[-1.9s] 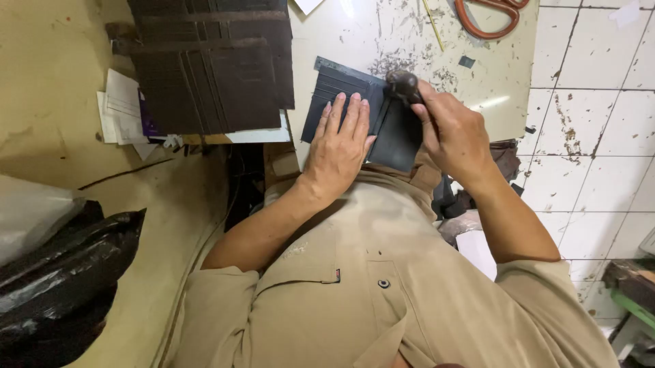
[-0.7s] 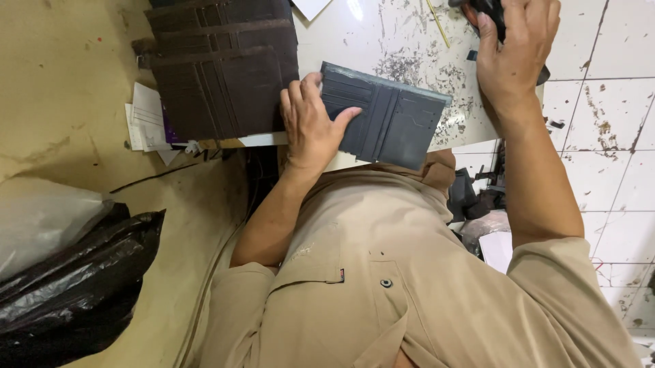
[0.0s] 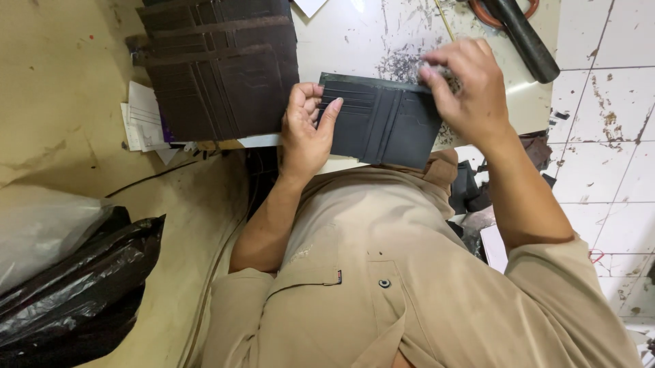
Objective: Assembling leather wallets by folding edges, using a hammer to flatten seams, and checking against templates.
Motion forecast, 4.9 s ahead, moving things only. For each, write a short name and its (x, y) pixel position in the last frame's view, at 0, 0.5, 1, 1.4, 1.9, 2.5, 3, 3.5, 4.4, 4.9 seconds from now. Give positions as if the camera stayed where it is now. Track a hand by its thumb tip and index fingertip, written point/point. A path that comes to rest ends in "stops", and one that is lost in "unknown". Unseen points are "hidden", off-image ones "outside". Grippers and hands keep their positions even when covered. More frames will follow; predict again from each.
left hand: (338, 104)/(322, 93) (335, 96)/(312, 74) (403, 114)/(404, 100) (398, 102)/(396, 100) (401, 103)/(395, 101) (358, 116)/(321, 94) (352, 105)/(327, 82) (362, 117)/(336, 86) (360, 109)/(339, 95) (364, 112)/(336, 70)
right hand: (423, 68)/(425, 60) (399, 111)/(406, 112) (438, 101)/(437, 107) (455, 124)/(454, 135) (429, 127)/(432, 128) (377, 86)/(379, 72) (343, 73)/(347, 70) (341, 71)/(334, 65) (339, 79)/(336, 76) (361, 76)/(354, 73)

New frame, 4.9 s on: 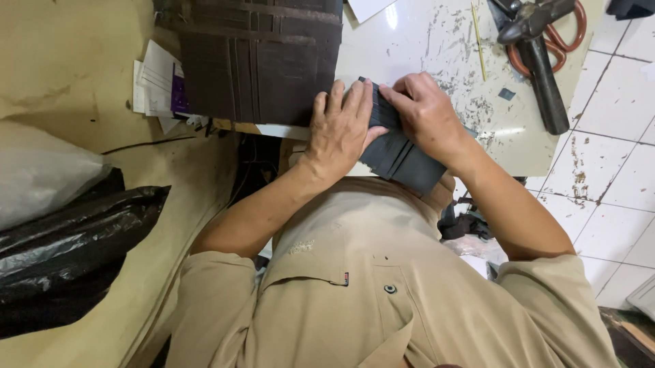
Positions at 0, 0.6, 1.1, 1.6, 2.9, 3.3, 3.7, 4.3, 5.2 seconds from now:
dark blue leather wallet panel: (403, 139) (403, 138) (402, 139) (401, 140) (404, 139) (392, 130) stops
left hand: (384, 129)/(369, 84) (388, 127)/(382, 90) (390, 131)/(393, 100) (391, 130)/(403, 106) (389, 127)/(374, 113) (388, 124)/(369, 90) (412, 145)/(399, 109) (415, 145)/(410, 103) (430, 150)/(428, 114)
right hand: (393, 96)/(386, 91) (406, 106)/(399, 100) (420, 110)/(411, 107) (417, 122)/(412, 111) (378, 101)/(362, 83) (417, 113)/(416, 93) (419, 111)/(413, 103) (431, 121)/(425, 113) (447, 133)/(439, 126)

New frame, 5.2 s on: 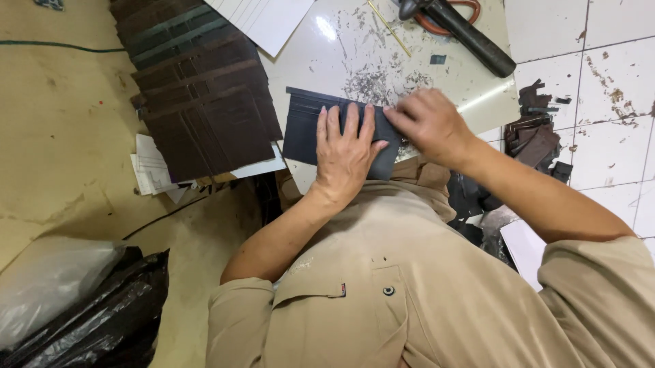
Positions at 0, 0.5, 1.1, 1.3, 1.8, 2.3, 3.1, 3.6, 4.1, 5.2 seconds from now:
dark blue leather wallet panel: (343, 135) (346, 136) (344, 135) (345, 136) (327, 120) (319, 130) (321, 128) (320, 116) stops
hammer with black handle: (464, 29) (464, 29) (464, 29) (464, 29) (464, 29) (435, 6) (362, 62) (368, 70) (371, 86) (383, 119)
left hand: (387, 138)/(370, 107) (393, 139)/(387, 112) (394, 139)/(403, 119) (395, 139)/(404, 118) (349, 182)/(363, 143) (331, 114)/(323, 84) (336, 115)/(321, 80) (337, 99)/(319, 66) (336, 94)/(317, 61) (348, 131)/(333, 99)
right hand: (396, 118)/(387, 113) (416, 124)/(405, 119) (416, 129)/(413, 119) (425, 133)/(418, 121) (438, 90)/(441, 85) (424, 12)/(426, 9) (351, 71)/(342, 47) (360, 81)/(348, 56) (367, 97)/(353, 72) (379, 129)/(369, 106)

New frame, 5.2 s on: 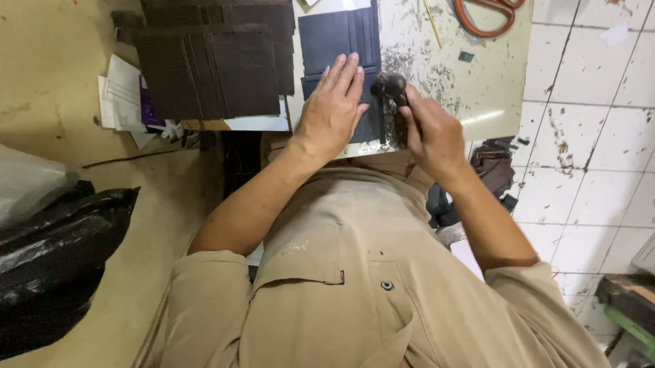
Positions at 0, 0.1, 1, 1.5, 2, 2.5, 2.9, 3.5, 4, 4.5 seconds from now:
dark blue leather wallet panel: (342, 78) (340, 78) (340, 79) (342, 79) (343, 79) (344, 80) (344, 79) (374, 109) (379, 112) (379, 112)
hammer with black handle: (405, 102) (409, 106) (416, 157) (411, 129) (407, 91) (401, 27) outside (500, 11) (493, 16) (493, 16)
white lined paper template: (311, 2) (311, 2) (311, 2) (311, 2) (311, 2) (311, 2) (311, 2) (311, 2) outside outside
left hand: (367, 106)/(362, 69) (365, 109)/(361, 68) (365, 115)/(361, 70) (366, 116)/(360, 71) (366, 119)/(361, 74) (366, 119)/(360, 74) (366, 72)/(355, 6) (329, 86)/(323, 91) outside outside
right hand: (408, 107)/(403, 82) (410, 115)/(410, 92) (415, 163)/(415, 139) (413, 136)/(409, 109) (404, 97)/(403, 67) (393, 30)/outside outside (488, 7)/outside (441, 18)/(435, 6) (458, 91)/(461, 77)

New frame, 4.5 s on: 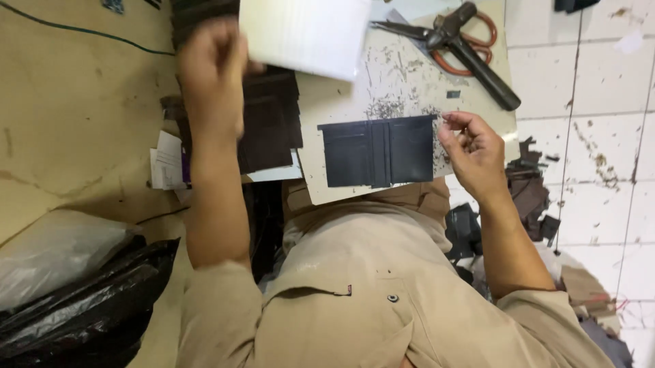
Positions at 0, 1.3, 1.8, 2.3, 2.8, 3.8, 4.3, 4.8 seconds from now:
dark blue leather wallet panel: (378, 152) (375, 148) (375, 136) stops
white lined paper template: (304, 31) (476, 119) (383, 128) (370, 115) (372, 108) (367, 118) (368, 126) (370, 133)
thin yellow marking stick: hidden hidden hidden hidden (421, 90) (406, 104) (399, 111) (407, 128)
left hand: (242, 36)/(247, 30) (392, 174)/(387, 139) (357, 164)/(344, 126) (351, 159)/(342, 121) (355, 155)/(345, 119) (351, 156)/(340, 121) (351, 168)/(339, 127) (348, 165)/(340, 130)
right hand: (442, 130)/(444, 117) (533, 127)/(536, 129) (436, 140)/(441, 123) (416, 129)/(428, 107) (413, 133)/(419, 112) (410, 136)/(417, 113) (408, 142)/(416, 112) (406, 142)/(415, 112)

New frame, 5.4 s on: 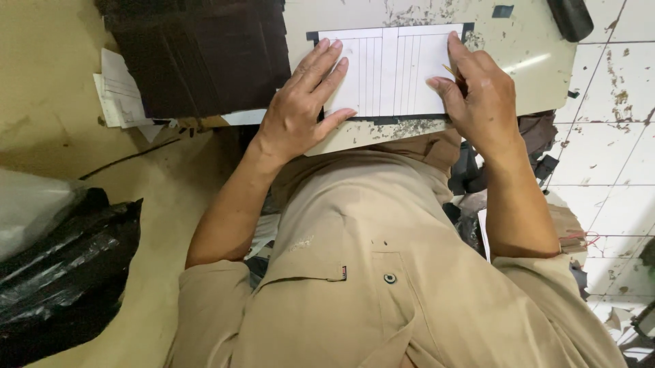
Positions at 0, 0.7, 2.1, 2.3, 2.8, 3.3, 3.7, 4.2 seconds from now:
thin yellow marking stick: (449, 71) hidden hidden hidden hidden hidden (325, 101) (332, 90)
left hand: (355, 109)/(346, 61) (359, 105)/(352, 54) (359, 94)/(352, 45) (359, 94)/(352, 45) (396, 91)/(381, 52) (414, 92)/(409, 43) (408, 82)/(406, 40) (403, 85)/(414, 46)
right hand: (434, 79)/(452, 35) (432, 79)/(448, 35) (433, 77)/(450, 35) (433, 76)/(449, 34) (430, 80)/(442, 35) (441, 23)/(428, 40) (319, 100)/(316, 102) (324, 69)/(322, 50)

